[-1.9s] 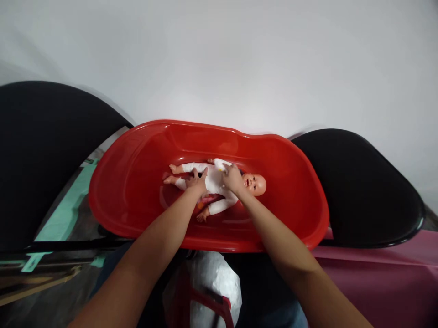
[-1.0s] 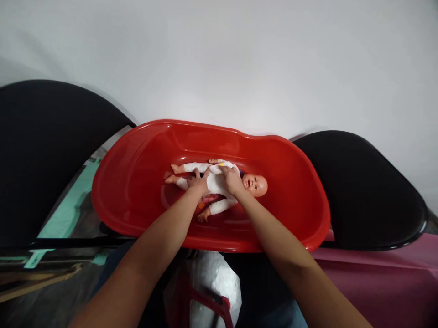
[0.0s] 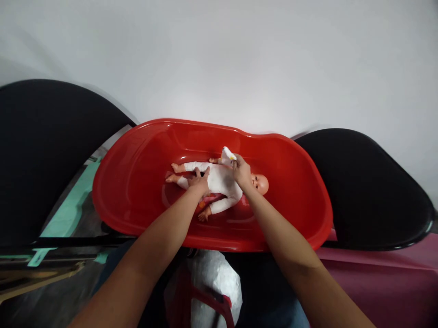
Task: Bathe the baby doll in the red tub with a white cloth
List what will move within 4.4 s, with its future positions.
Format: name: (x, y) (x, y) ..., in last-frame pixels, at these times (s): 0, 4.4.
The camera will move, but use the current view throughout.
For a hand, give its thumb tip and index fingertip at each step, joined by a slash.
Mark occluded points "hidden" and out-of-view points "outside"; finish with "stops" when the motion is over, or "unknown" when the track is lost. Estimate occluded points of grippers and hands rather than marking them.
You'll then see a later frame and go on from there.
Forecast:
white cloth with yellow print: (229, 158) (221, 185)
left hand: (208, 194)/(208, 167) (214, 193)/(223, 176)
right hand: (234, 160)/(230, 154) (229, 188)/(223, 171)

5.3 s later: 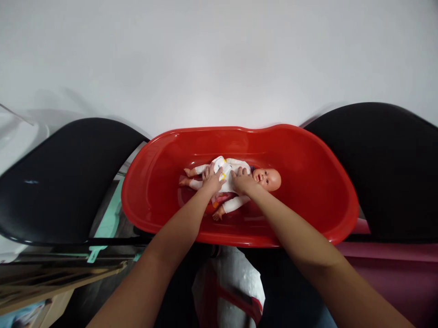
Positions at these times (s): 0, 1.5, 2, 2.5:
white cloth with yellow print: (220, 169) (211, 157) (218, 168) (212, 167)
left hand: (225, 180)/(222, 167) (211, 167)/(211, 160) (215, 178)/(217, 165) (209, 176)/(211, 166)

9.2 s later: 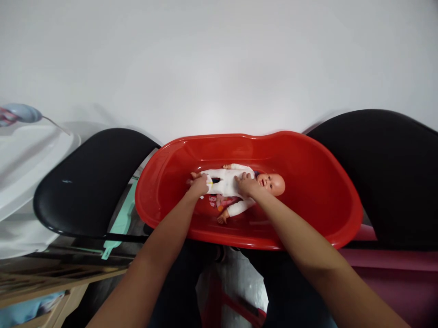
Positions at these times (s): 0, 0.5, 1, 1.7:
white cloth with yellow print: (207, 184) (221, 190) (208, 189) (210, 172)
left hand: (206, 187)/(206, 177) (220, 192)/(222, 184) (206, 189)/(206, 184) (208, 178)/(208, 172)

